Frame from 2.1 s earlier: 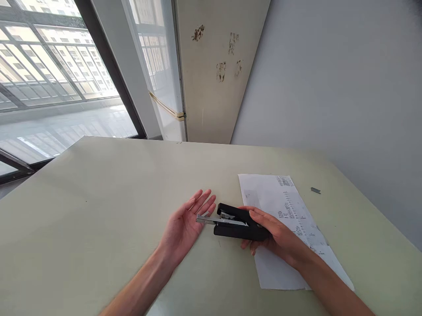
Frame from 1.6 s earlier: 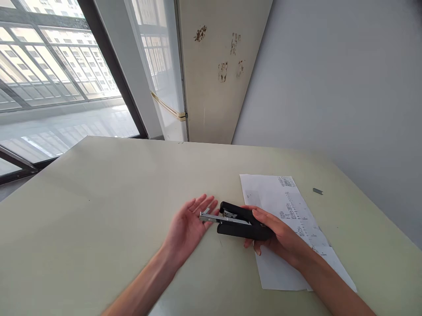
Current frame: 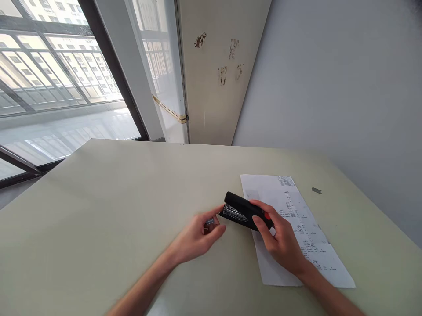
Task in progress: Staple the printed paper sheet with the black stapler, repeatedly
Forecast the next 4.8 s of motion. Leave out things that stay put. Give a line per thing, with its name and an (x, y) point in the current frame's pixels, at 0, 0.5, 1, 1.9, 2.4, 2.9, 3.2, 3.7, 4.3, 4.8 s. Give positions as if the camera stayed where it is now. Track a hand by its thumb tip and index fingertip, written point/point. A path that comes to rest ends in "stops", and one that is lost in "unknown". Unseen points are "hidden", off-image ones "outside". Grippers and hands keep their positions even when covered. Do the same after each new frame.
black stapler: (247, 212) (235, 217) (231, 216) (231, 216) (231, 216) (231, 216) (233, 213) (217, 201) (187, 173) (184, 161)
strip of staples: (196, 206) (192, 206) (216, 220) (290, 183) (313, 194) (316, 196) stops
left hand: (226, 224)/(226, 206) (193, 196)/(198, 193) (205, 209)/(228, 200) (238, 230)/(256, 236) (228, 225)/(238, 232) (233, 227)/(244, 235) (242, 239)/(256, 229) (236, 223)/(239, 203) (191, 183)/(191, 176) (184, 171)/(185, 167)
right hand: (255, 217)/(249, 203) (242, 228)/(237, 211) (243, 237)/(246, 214) (295, 188)/(295, 188) (315, 193)/(316, 197) (286, 196)/(280, 195) (264, 214)/(259, 215) (259, 215)/(254, 218) (258, 213)/(253, 216) (256, 209)/(252, 213)

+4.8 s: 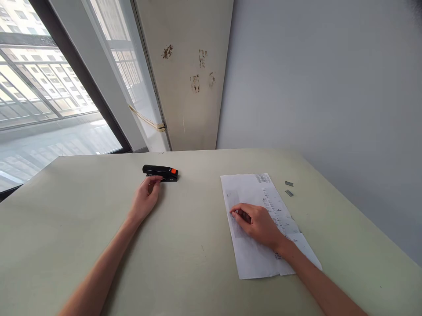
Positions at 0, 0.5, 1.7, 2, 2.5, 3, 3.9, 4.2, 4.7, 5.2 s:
printed paper sheet: (261, 225) (261, 225) (261, 225) (261, 225) (261, 225) (261, 225) (251, 228) (231, 244) (212, 248) (171, 244)
strip of staples: (289, 183) (289, 183) (289, 183) (289, 183) (289, 183) (289, 183) hidden hidden (219, 193) (219, 193)
left hand: (161, 183)/(163, 179) (172, 192)/(175, 184) (167, 192)/(169, 185) (170, 199)/(173, 192) (170, 209)/(174, 201) (170, 208)/(174, 199) (170, 208)/(174, 199) (179, 216)/(182, 204) (175, 221)/(174, 201) (147, 204)/(141, 193)
right hand: (234, 213)/(231, 217) (233, 212)/(231, 217) (234, 214)/(232, 219) (233, 214)/(231, 218) (233, 213)/(230, 217) (232, 212)/(230, 217) (253, 196)/(256, 182) (232, 211)/(229, 192) (228, 221)/(222, 200) (225, 214)/(222, 195)

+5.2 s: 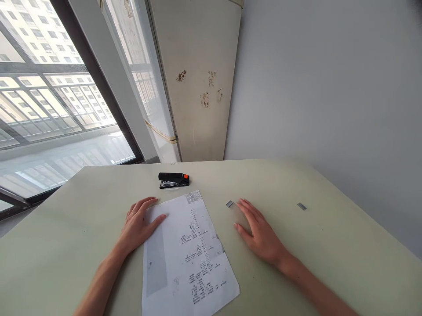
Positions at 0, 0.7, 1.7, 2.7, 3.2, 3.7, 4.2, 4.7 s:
black stapler: (174, 180) (174, 180) (174, 180) (174, 179) (174, 179) (174, 180) (204, 182) (240, 219)
printed paper sheet: (185, 253) (165, 251) (160, 249) stops
strip of staples: (229, 204) (213, 216) (179, 234) stops
left hand: (162, 212)/(157, 201) (150, 207)/(144, 201) (149, 207)/(141, 201) (180, 181)/(175, 169) (180, 181)/(174, 178) (178, 182)/(173, 179) (205, 187)/(202, 182) (241, 227)/(236, 219)
right hand: (237, 225)/(233, 205) (233, 235)/(223, 218) (225, 242)/(212, 227) (225, 244)/(211, 230) (224, 244)/(210, 229) (224, 244)/(211, 230) (237, 225)/(228, 218) (257, 201)/(251, 202)

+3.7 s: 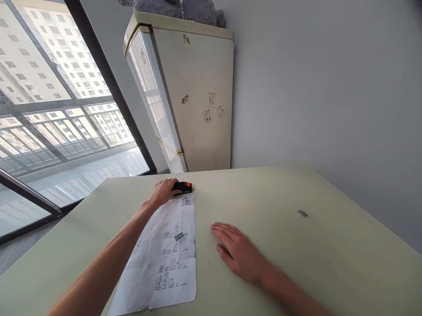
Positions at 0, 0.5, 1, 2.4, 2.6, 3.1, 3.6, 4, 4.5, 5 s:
black stapler: (179, 188) (205, 189) (238, 225) (234, 230) (234, 230) (234, 230) (239, 228) stops
strip of staples: (179, 236) (179, 236) (179, 236) (179, 236) (179, 236) (179, 236) (179, 236) (179, 236) (183, 220) (188, 220)
left hand: (182, 189)/(179, 187) (205, 194)/(202, 189) (237, 231)/(233, 224) (216, 236)/(217, 231) (217, 236)/(217, 231) (217, 235)/(218, 233) (205, 234)/(209, 232) (190, 236)/(187, 225) (181, 222)/(181, 225) (187, 222)/(191, 220)
right hand: (221, 248)/(208, 233) (232, 229)/(224, 222) (252, 207)/(248, 208) (246, 211)/(239, 215) (246, 211)/(239, 213) (234, 226)/(232, 220) (237, 231)/(237, 226) stops

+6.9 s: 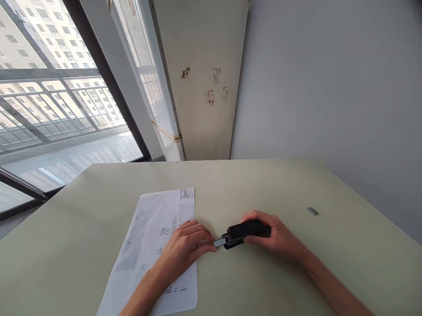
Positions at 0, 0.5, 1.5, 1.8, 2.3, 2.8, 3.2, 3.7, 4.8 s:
black stapler: (247, 233) (245, 238) (238, 248) (237, 248) (234, 242) (233, 240) (234, 238) (236, 237) (239, 234)
printed paper sheet: (157, 247) (157, 247) (157, 247) (157, 247) (158, 253) (158, 251) (163, 271) (180, 277) (180, 305)
left hand: (217, 247)/(215, 245) (222, 255)/(219, 251) (222, 256)/(214, 250) (222, 255)/(214, 249) (176, 205)/(175, 203) (162, 200)/(158, 202) (165, 220)/(163, 222) (175, 231)/(172, 231) (201, 254)/(201, 232)
right hand: (244, 237)/(242, 228) (243, 243)/(241, 233) (235, 257)/(234, 246) (234, 258)/(233, 246) (230, 249)/(232, 239) (230, 247)/(230, 236) (230, 243)/(230, 234) (231, 241)/(231, 232) (234, 239)/(234, 228)

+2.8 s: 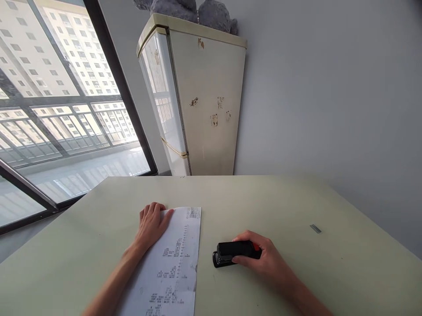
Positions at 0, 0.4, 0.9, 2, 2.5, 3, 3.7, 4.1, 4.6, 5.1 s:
printed paper sheet: (166, 261) (171, 280) (187, 287) (188, 310) outside outside outside outside outside outside
left hand: (172, 211)/(167, 213) (174, 230)/(171, 233) (182, 241)/(179, 242) (207, 265)/(206, 243) (222, 276)/(220, 245) stops
right hand: (234, 259)/(235, 249) (234, 255)/(235, 246) (235, 253)/(236, 245) (238, 250)/(238, 241) (235, 230)/(231, 224) (223, 222)/(222, 221) (225, 224)/(221, 223) (224, 224)/(220, 223) (223, 225)/(219, 224) (223, 225)/(220, 227)

